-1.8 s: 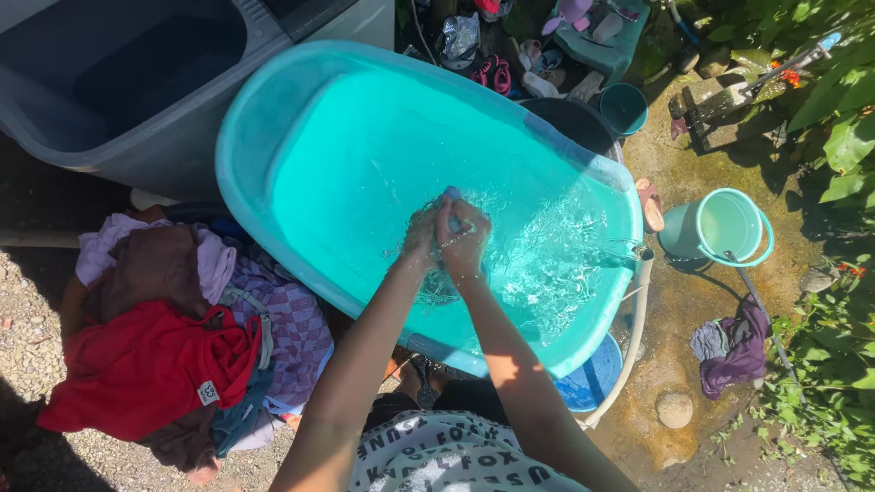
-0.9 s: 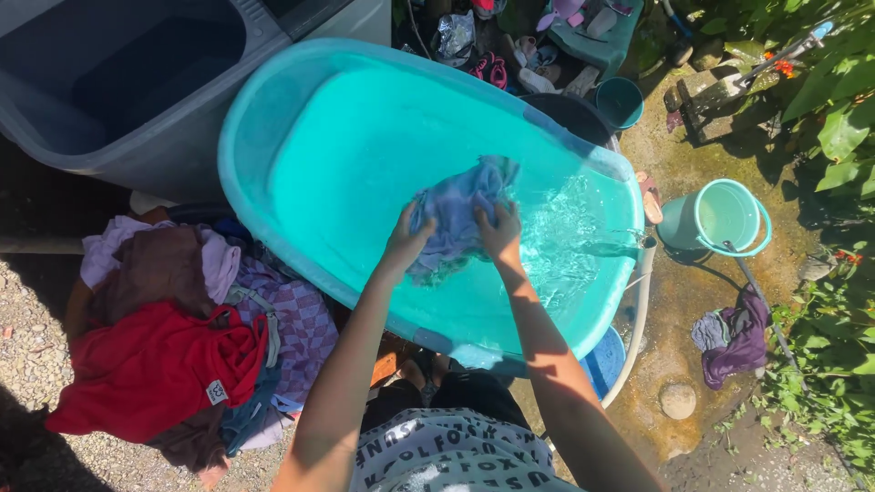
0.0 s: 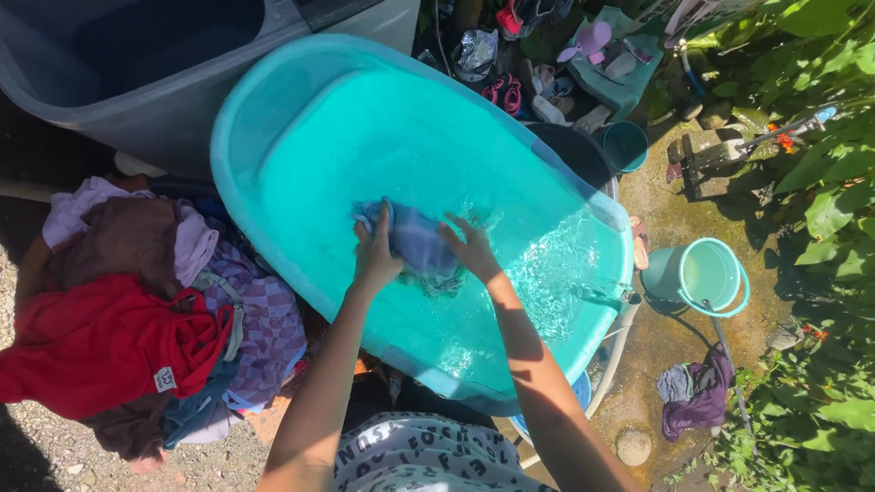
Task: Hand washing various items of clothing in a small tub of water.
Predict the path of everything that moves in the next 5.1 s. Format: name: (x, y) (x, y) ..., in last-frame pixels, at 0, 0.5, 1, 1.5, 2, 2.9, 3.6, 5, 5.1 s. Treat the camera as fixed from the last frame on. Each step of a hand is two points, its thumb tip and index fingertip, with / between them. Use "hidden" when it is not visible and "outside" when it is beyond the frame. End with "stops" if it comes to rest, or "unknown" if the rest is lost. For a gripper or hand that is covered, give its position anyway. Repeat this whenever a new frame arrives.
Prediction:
small blue-lavender garment: (414, 242) (420, 240) (407, 217) (418, 224) (406, 221) (433, 232) (372, 239) (167, 30) (167, 30)
red strappy top: (109, 348) (109, 348) (109, 348) (109, 348) (109, 348) (109, 348) (109, 348) (295, 223) (344, 236)
left hand: (408, 248)/(387, 210) (405, 213)/(412, 205) (373, 209)/(385, 209) (378, 194)/(380, 196) (371, 247)/(354, 222) (372, 179)/(392, 168) (326, 206)/(359, 230) (165, 195)/(211, 173) (247, 195)/(289, 177)
right hand: (446, 228)/(454, 214) (428, 215)/(433, 232) (440, 218)/(437, 228) (452, 203)/(478, 190) (418, 216)/(435, 205) (479, 209)/(461, 200) (401, 222)/(385, 225) (408, 225)/(410, 200) (459, 229)/(469, 211)

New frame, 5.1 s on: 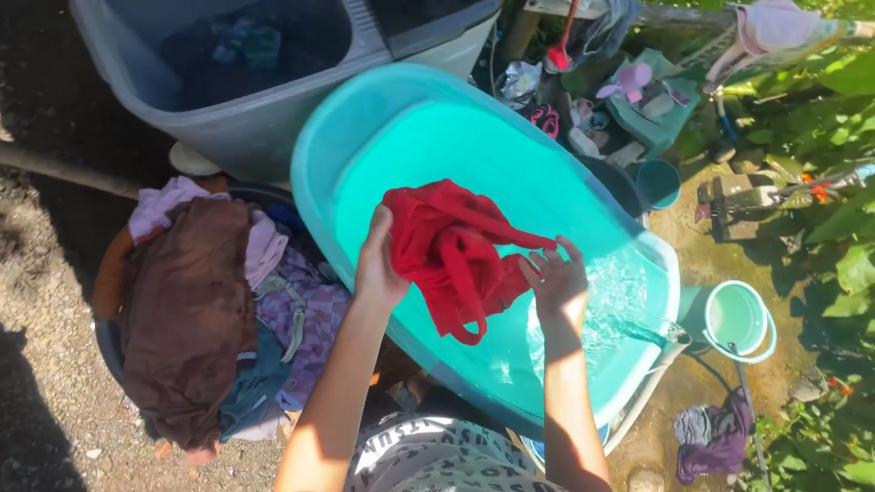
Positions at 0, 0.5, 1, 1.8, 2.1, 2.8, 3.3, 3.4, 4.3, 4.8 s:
red strappy top: (451, 253) (497, 258) (526, 244) (497, 257) (522, 263) (515, 244) (497, 254) (494, 255) (465, 268) (545, 238)
left hand: (380, 209)/(412, 194) (452, 242)/(465, 239) (495, 210)/(507, 218) (471, 259)/(468, 235) (498, 213)/(518, 221) (492, 260)/(468, 252) (445, 254)/(433, 255) (440, 249)/(438, 225) (433, 292)/(428, 247) (463, 195)/(449, 183)
right hand: (556, 254)/(561, 236) (529, 254)/(528, 247) (543, 222)/(552, 217) (541, 254)/(528, 248) (523, 269)/(530, 261) (517, 269)/(518, 265) (529, 264)/(559, 223) (528, 265)/(537, 230) (513, 268)/(517, 264) (708, 259)/(706, 223)

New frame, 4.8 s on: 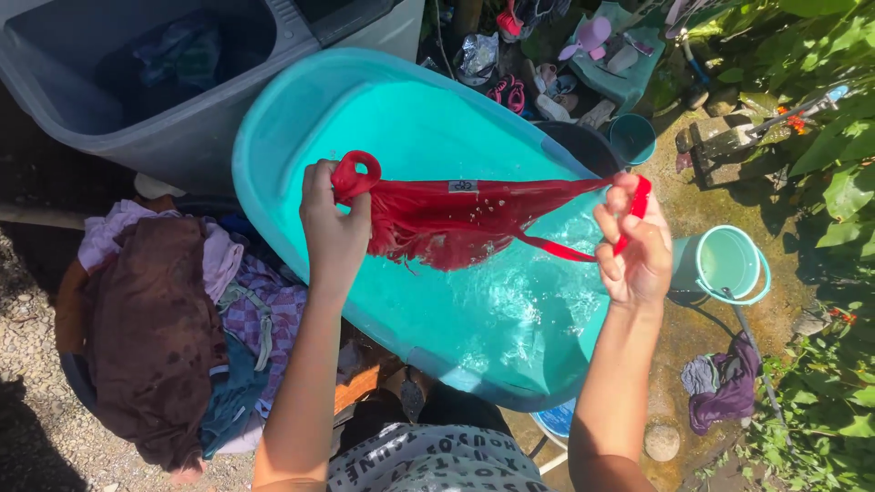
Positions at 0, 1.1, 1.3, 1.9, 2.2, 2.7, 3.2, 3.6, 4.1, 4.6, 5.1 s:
red strappy top: (451, 219) (453, 213) (470, 204) (486, 206) (463, 230) (457, 225) (473, 250) (464, 234) (426, 263) (222, 34) (169, 74)
brown garment: (155, 336) (155, 336) (155, 336) (155, 336) (155, 336) (155, 336) (155, 336) (155, 336) (155, 336) (155, 336) (114, 353)
left hand: (365, 184)/(347, 173) (438, 183)/(450, 192) (452, 190)/(435, 167) (499, 167)/(468, 170) (445, 217)/(420, 206) (474, 269)/(444, 192) (482, 280)/(507, 199) (446, 224)/(457, 213) (433, 222)/(440, 247) (97, 218)/(133, 179) (208, 396)/(199, 394)
right hand: (628, 218)/(623, 180) (480, 167)/(485, 167) (503, 188)/(516, 179) (529, 187)/(537, 133) (454, 222)/(451, 211) (466, 219)/(474, 201) (520, 241)/(501, 233) (499, 207)/(491, 208) (401, 283)/(413, 283) (241, 104)/(242, 76) (182, 351)/(150, 336)

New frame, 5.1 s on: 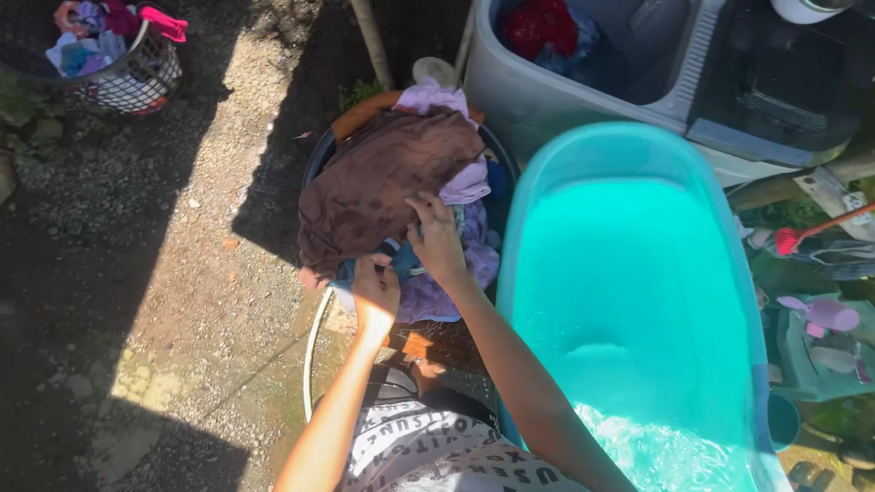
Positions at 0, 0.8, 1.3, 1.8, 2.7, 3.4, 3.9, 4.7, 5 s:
brown garment: (383, 184) (655, 325) (712, 367) (700, 397) (675, 385) (644, 376) (653, 383) (624, 388) (622, 377)
left hand: (387, 267)/(383, 259) (559, 288)/(591, 241) (625, 345)/(675, 306) (596, 330)/(643, 250) (689, 363)/(720, 344) (615, 302)/(630, 316) (653, 388)/(657, 345) (597, 309)/(613, 289) (614, 304)/(618, 310)
right hand: (411, 226)/(410, 198) (796, 351)/(805, 336) (629, 358)/(642, 356) outside/(797, 477) (733, 432)/(727, 410) (718, 426)/(745, 423) (695, 376)/(708, 360) (717, 419)/(691, 390) (721, 417)/(762, 397)

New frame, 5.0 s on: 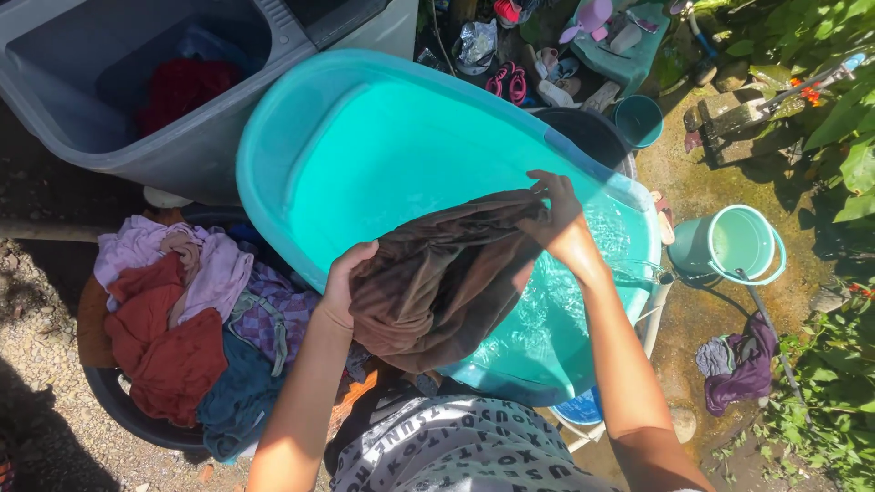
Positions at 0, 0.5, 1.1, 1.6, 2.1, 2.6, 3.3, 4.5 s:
brown garment: (440, 280) (463, 280) (404, 258) (427, 239) (400, 249) (411, 229) (408, 242) (438, 252)
left hand: (372, 248)/(388, 242) (528, 359)/(470, 379) (289, 232)/(328, 225) (383, 231)/(382, 226) (272, 264)/(324, 222) (392, 249)/(389, 219) (355, 277)/(357, 269) (377, 237)/(341, 234)
right hand: (519, 228)/(528, 182) (458, 290)/(433, 281) (548, 219)/(533, 198) (422, 261)/(425, 221) (593, 175)/(568, 175) (410, 261)/(404, 244) (492, 187)/(485, 176) (531, 247)/(549, 220)

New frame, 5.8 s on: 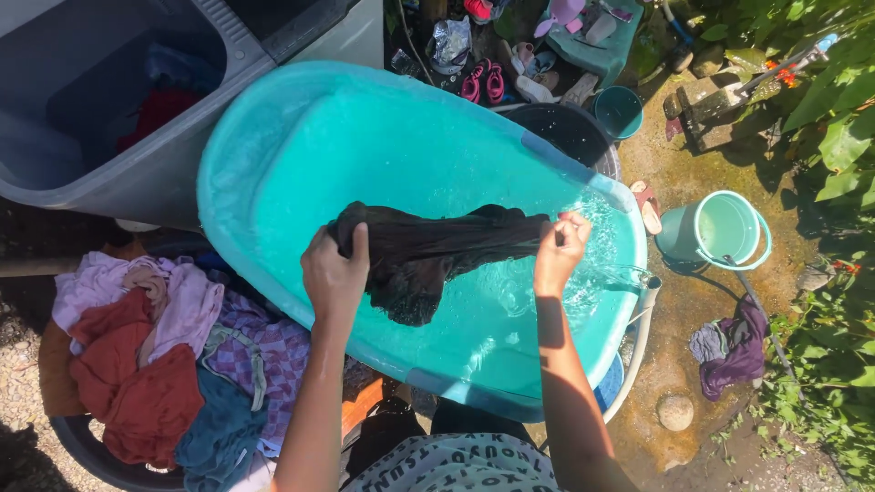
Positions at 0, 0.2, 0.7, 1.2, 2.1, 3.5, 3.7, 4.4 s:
brown garment: (431, 253) (425, 241) (413, 265) (473, 229) (416, 261) (435, 263) (442, 276) (437, 274)
left hand: (378, 227)/(365, 239) (386, 274)/(378, 228) (383, 230)/(420, 225) (408, 259)/(400, 229) (397, 214)/(432, 211) (445, 270)/(429, 246) (448, 256)/(429, 228) (362, 299)/(399, 281)
right hand: (551, 221)/(551, 229) (467, 245)/(500, 215) (399, 299)/(416, 298) (565, 249)/(574, 249) (392, 300)/(410, 289) (540, 258)/(529, 247) (544, 317)/(557, 266) (512, 285)/(519, 263)

